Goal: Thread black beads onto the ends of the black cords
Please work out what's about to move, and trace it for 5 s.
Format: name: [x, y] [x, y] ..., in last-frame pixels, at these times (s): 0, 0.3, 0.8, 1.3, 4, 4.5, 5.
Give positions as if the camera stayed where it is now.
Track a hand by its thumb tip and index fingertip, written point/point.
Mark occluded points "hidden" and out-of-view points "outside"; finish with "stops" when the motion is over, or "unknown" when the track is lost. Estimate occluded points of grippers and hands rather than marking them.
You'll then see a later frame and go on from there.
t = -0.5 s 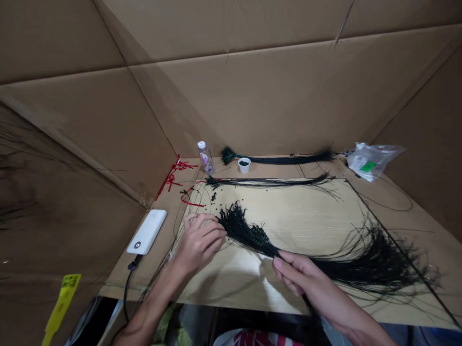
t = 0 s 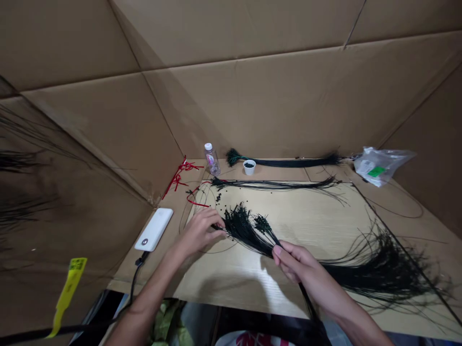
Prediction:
small bundle of beaded black cords: [275, 240] [272, 246] [269, 248] [245, 253] [262, 318] [273, 267] [266, 257]
left hand: [227, 234]/[223, 230] [225, 235]/[221, 234] [229, 245]/[230, 249] [232, 259]/[237, 251] [254, 330]/[259, 323] [232, 241]/[232, 245] [231, 244]/[231, 247]
right hand: [271, 243]/[276, 265] [267, 245]/[271, 268] [250, 239]/[251, 257] [245, 254]/[249, 274] [269, 317]/outside [277, 271]/[277, 299] [265, 257]/[268, 284]

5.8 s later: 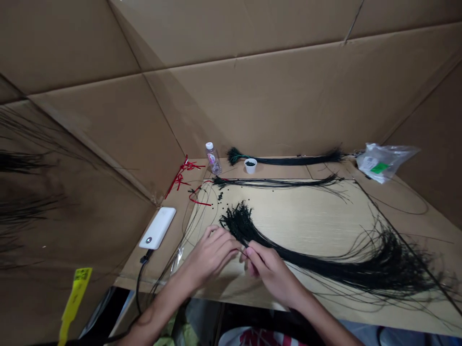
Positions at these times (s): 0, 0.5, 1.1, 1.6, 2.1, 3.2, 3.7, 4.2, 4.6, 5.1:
small bundle of beaded black cords: [243, 249] [254, 294] [273, 333] [254, 343] [259, 292] [240, 257] [267, 312] [282, 285] [272, 303] [268, 342]
left hand: [236, 251]/[240, 253] [252, 296]/[251, 297] [232, 332]/[235, 337] [236, 345]/[234, 343] [251, 302]/[249, 295] [238, 266]/[241, 268] [248, 314]/[249, 318] [237, 278]/[237, 286] [223, 291]/[222, 297] outside
right hand: [246, 246]/[247, 267] [256, 282]/[263, 316] unknown

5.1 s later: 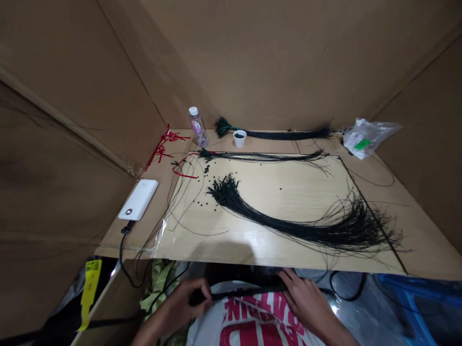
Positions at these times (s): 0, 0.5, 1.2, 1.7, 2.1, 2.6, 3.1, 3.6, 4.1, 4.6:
small bundle of beaded black cords: [245, 292] [233, 289] [248, 287] [279, 292] [280, 299] [283, 323] [268, 328] [256, 302] [253, 288] [266, 294]
left hand: [208, 304]/[206, 304] [196, 311]/[198, 309] [210, 301]/[208, 304] [262, 305]/[259, 306] [260, 328]/[260, 330] outside outside [229, 310]/[235, 316] [223, 292]/[231, 298] [235, 304]/[244, 309]
right hand: [288, 290]/[275, 276] [270, 273]/[259, 260] [287, 294]/[278, 286] [277, 316]/[277, 325] [281, 315]/[278, 312] [292, 318]/[284, 307] outside/[258, 306] [264, 329]/[262, 330] [263, 331]/[254, 307] [277, 318]/[260, 301]

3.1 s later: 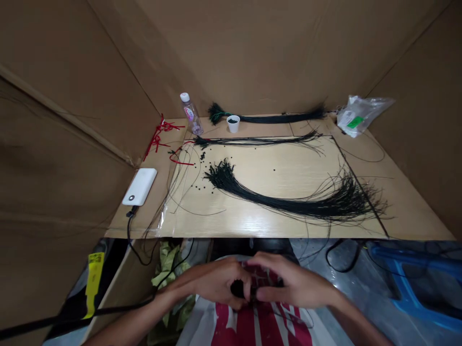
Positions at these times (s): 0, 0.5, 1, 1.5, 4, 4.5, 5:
small bundle of beaded black cords: [258, 284] [246, 262] [241, 249] [252, 251] [268, 222] [273, 232] [264, 248]
left hand: [239, 311]/[246, 309] [222, 269]/[227, 273] [215, 254]/[221, 256] [226, 262]/[233, 264] [196, 215]/[199, 227] [177, 214]/[192, 214] [259, 277]/[245, 269]
right hand: [265, 306]/[250, 268] [252, 280]/[252, 284] [248, 278]/[244, 266] [258, 265]/[247, 258] [344, 246]/[333, 236] unknown

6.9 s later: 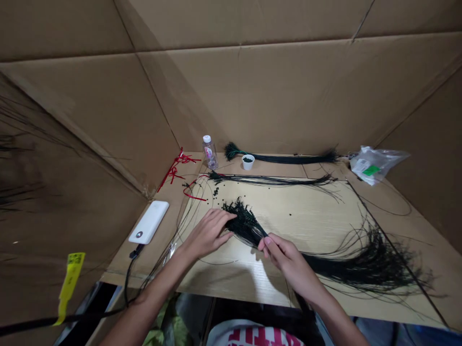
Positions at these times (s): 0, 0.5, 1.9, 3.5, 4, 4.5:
small bundle of beaded black cords: [266, 236] [268, 236] [251, 235] [288, 322] [268, 311] [273, 323]
left hand: [233, 231]/[237, 220] [233, 230]/[233, 230] [227, 246]/[229, 247] [235, 286]/[226, 285] [221, 285]/[218, 281] [258, 338]/[262, 325]
right hand: [263, 236]/[259, 252] [265, 235]/[262, 253] [247, 241]/[247, 259] unknown

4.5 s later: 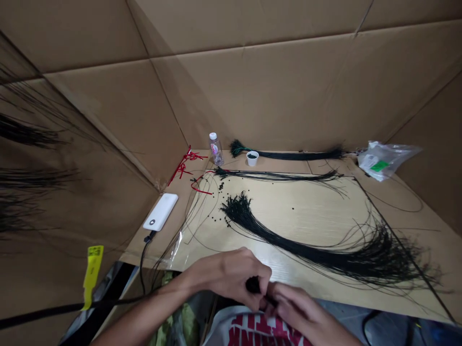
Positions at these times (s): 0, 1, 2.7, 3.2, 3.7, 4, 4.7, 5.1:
small bundle of beaded black cords: [269, 300] [270, 231] [251, 307] [281, 302] [271, 252] [294, 232] [293, 209] [297, 189]
single beaded black cord: hidden hidden hidden hidden hidden hidden [261, 199] [269, 189]
left hand: [255, 312]/[258, 300] [231, 233]/[233, 236] [207, 300]/[212, 299] [244, 323]/[248, 320] [261, 234]/[261, 233] [255, 197]/[249, 198] [261, 174]/[257, 173] [273, 165]/[266, 161]

